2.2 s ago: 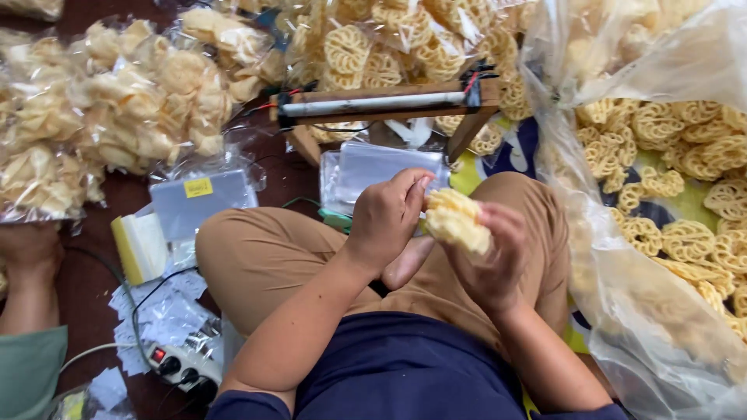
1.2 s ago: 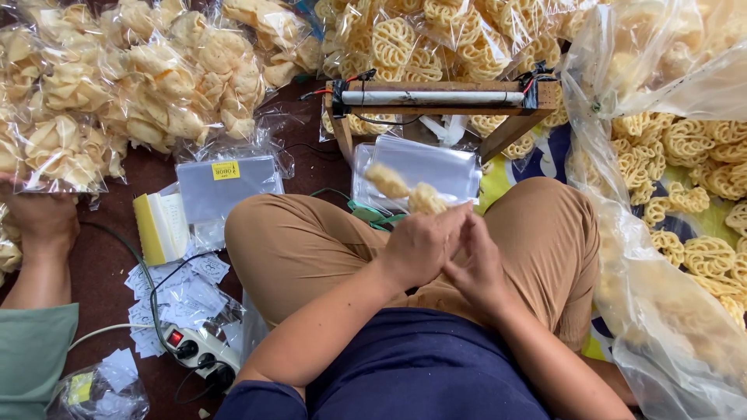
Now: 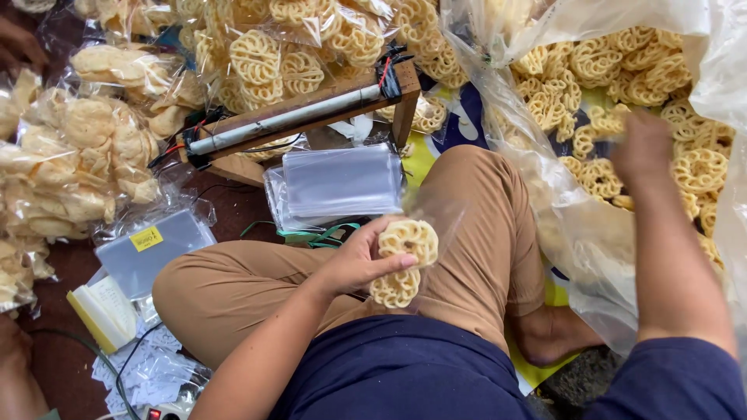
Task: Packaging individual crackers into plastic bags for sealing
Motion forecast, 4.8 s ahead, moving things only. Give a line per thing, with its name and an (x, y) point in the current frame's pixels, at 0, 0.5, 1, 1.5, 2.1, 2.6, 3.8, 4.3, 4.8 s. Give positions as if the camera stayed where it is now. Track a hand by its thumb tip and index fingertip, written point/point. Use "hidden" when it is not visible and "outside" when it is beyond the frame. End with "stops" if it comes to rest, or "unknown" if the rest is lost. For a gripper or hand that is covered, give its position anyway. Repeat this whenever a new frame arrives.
clear plastic cracker bag: (409, 257) (398, 240) (372, 282) (359, 284) (324, 233) (328, 220) (340, 175) (314, 210) (303, 116)
stacked round lattice crackers: (406, 247) (399, 232) (374, 304) hidden hidden hidden (345, 204) (327, 184) (305, 158)
round lattice cracker: hidden (495, 137) (368, 252) (355, 275) (323, 232) (327, 221) (339, 159) (323, 126) (300, 80)
left hand: (411, 264)/(413, 226) (412, 252)/(407, 203) (397, 278)/(384, 236) (379, 277)/(367, 239) (294, 249)/(286, 244) (290, 220)/(284, 218) (295, 138)/(297, 151) (328, 200)/(323, 199) (289, 212)/(305, 207)
right hand: (618, 140)/(613, 118) (511, 157)/(535, 123) (383, 244)/(381, 238) (363, 265)/(372, 264) (364, 241)/(366, 244) (366, 184)/(369, 183) (366, 113)/(376, 117) (328, 195)/(325, 195) (366, 157)/(336, 127)

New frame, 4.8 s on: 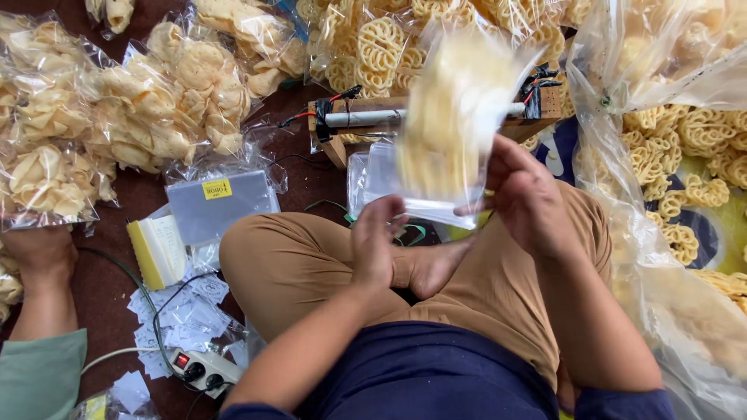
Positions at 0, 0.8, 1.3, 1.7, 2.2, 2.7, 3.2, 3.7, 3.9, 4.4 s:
clear plastic cracker bag: hidden (420, 179) (410, 233) (410, 185) (413, 183) (427, 201) (476, 282) (412, 227) (439, 218) (442, 219)
left hand: (382, 202)/(396, 200) (404, 188)/(407, 188) (366, 202)/(365, 197) (369, 217)/(369, 212) (423, 231)/(429, 223) (409, 197)/(414, 193) (496, 260)/(485, 264) (399, 218)/(401, 200) (411, 215)/(411, 204) (421, 221)/(420, 217)
right hand: (525, 174)/(473, 134) (434, 187)/(435, 184) (437, 199)/(447, 195) (428, 174)/(433, 171) (432, 175)/(438, 179) (465, 199)/(452, 195) (485, 267)/(490, 267) (631, 134)/(646, 115) (603, 115)/(633, 111) (666, 197)/(681, 146)

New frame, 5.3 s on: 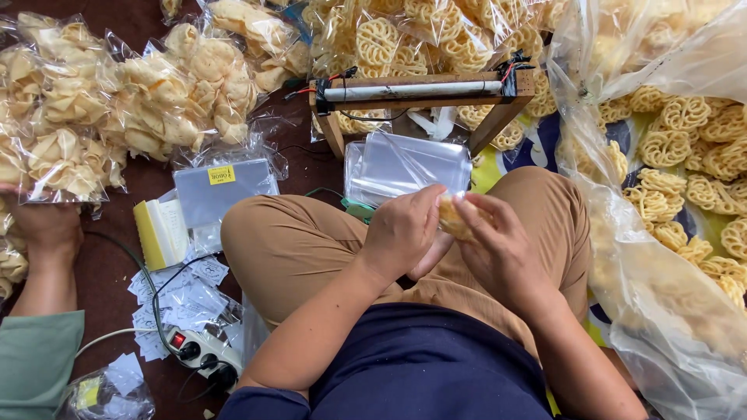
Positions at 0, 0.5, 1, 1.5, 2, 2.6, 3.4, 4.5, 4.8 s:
clear plastic cracker bag: (418, 181) (418, 192) (421, 192) (405, 201) (445, 226) (480, 255) (478, 206) (447, 208) (474, 185)
stacked round lattice crackers: (458, 217) (455, 214) (482, 209) (394, 201) (448, 224) (484, 251) (469, 204) hidden hidden
round lattice cracker: hidden hidden hidden hidden hidden hidden (624, 126) (446, 206) (473, 183)
left hand: (438, 203)/(444, 189) (425, 202)/(433, 176) (441, 209)/(449, 178) (438, 204)/(450, 183) (434, 260)/(443, 231) (485, 279)/(484, 240) (484, 224)/(463, 188) (457, 253)/(439, 179) (447, 179)/(444, 189)
right hand: (463, 236)/(451, 202) (456, 229)/(458, 216) (493, 221)/(519, 215) (449, 219)/(446, 208) (475, 216)/(471, 194) (506, 216)/(511, 224) (630, 139)/(661, 123) (490, 205)/(485, 197) (493, 200)/(498, 201)

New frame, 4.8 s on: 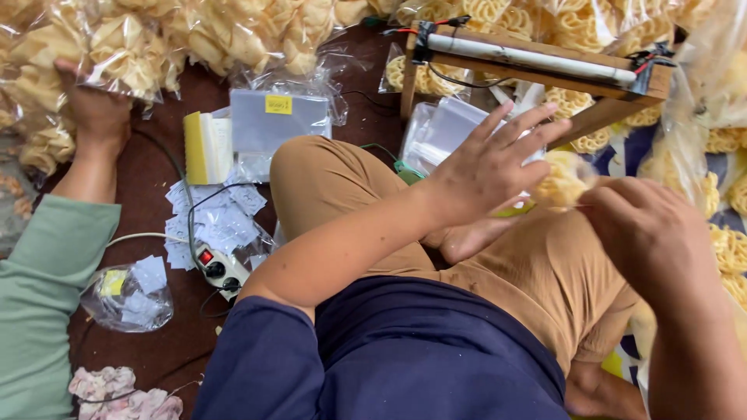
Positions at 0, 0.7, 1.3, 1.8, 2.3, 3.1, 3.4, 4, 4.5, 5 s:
clear plastic cracker bag: (563, 183) hidden hidden (511, 189) (506, 174) (518, 139) (521, 139) (521, 140) (531, 134) (474, 209)
stacked round lattice crackers: hidden hidden hidden hidden hidden hidden (507, 168) (509, 167) (515, 154) (470, 239)
round lattice cracker: (563, 181) hidden hidden (511, 186) (505, 174) (519, 138) (526, 121) (527, 125) (536, 124) (475, 188)
left hand: (533, 169)/(528, 179) (550, 164)/(533, 175) (49, 56)/(87, 59) (502, 185)/(488, 187) (485, 161)/(492, 148) (491, 127)/(491, 122) (501, 84)/(498, 91) (500, 86)/(493, 95) (504, 99)/(500, 103) (426, 149)/(437, 154)

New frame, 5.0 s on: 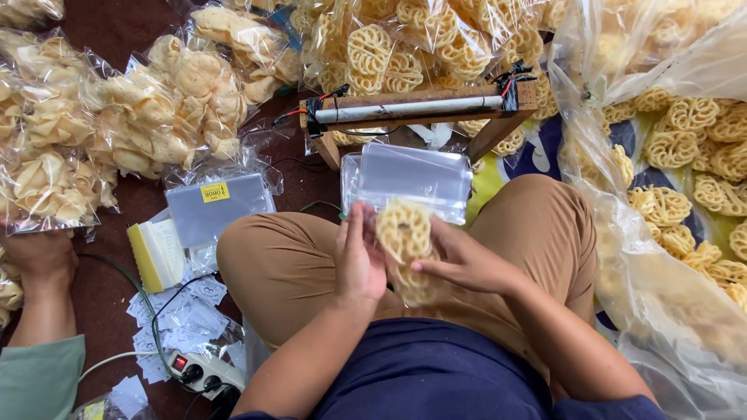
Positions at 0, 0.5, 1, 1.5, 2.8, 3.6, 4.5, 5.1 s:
clear plastic cracker bag: hidden (412, 175) (405, 187) (420, 231) (483, 201) (465, 229) (461, 229) (480, 246)
stacked round lattice crackers: hidden hidden hidden hidden (522, 224) (478, 231) (460, 228) (469, 248)
round lattice cracker: hidden hidden hidden hidden hidden hidden (617, 160) (523, 222)
left hand: (349, 208)/(363, 207) (396, 200)/(400, 193) (397, 202)/(392, 195) (395, 206)/(382, 213) (488, 192)/(492, 186) (473, 237)/(472, 222) (462, 236)/(466, 214) (475, 265)/(481, 231)
right hand: (413, 266)/(407, 224) (414, 213)/(413, 194) (414, 203)/(420, 202) (454, 207)/(455, 204) (527, 243)/(571, 207) (477, 239)/(491, 228) (624, 173)/(636, 160) (520, 236)/(538, 193)

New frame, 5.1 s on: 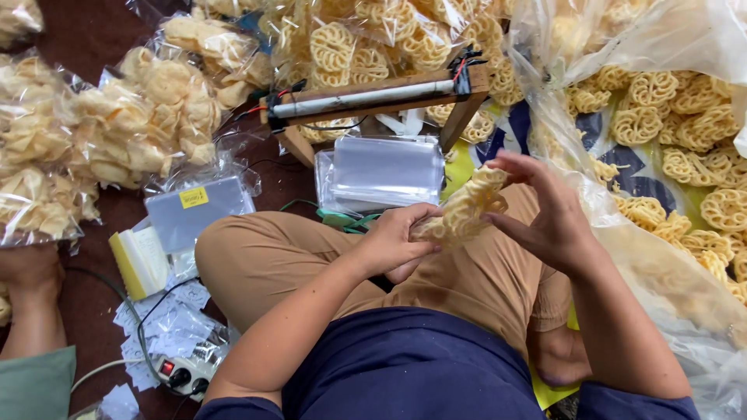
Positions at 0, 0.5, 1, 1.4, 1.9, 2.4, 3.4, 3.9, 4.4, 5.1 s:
clear plastic cracker bag: (444, 228) (438, 256) (448, 247) (452, 242) (415, 227) (418, 235) (369, 261) (358, 252) (377, 237) (386, 212)
stacked round lattice crackers: (434, 231) hidden hidden hidden (418, 240) (404, 253) (363, 273) (357, 272) hidden hidden
round lattice cracker: (476, 198) (444, 251) (447, 241) (454, 234) (414, 209) (418, 228) (371, 253) hidden hidden hidden
round lattice cracker: hidden hidden hidden hidden (617, 126) (504, 147) (398, 222) (367, 221) (375, 228) (386, 209)
left hand: (441, 247)/(445, 214) (452, 284)/(449, 242) (464, 252)/(465, 216) (467, 234)/(470, 212) (414, 193)/(413, 189) (435, 233)/(426, 191) (385, 257)/(384, 224) (383, 258)/(375, 224) (392, 238)/(392, 204) (358, 197)/(350, 191)
right hand: (475, 212)/(487, 169) (456, 253)/(453, 231) (466, 233)/(475, 222) (476, 208)/(481, 203) (598, 145)/(637, 108) (532, 148)/(521, 129) (412, 214)/(414, 199) (384, 227)/(383, 209) (408, 197)/(402, 189) (421, 182)/(430, 177)

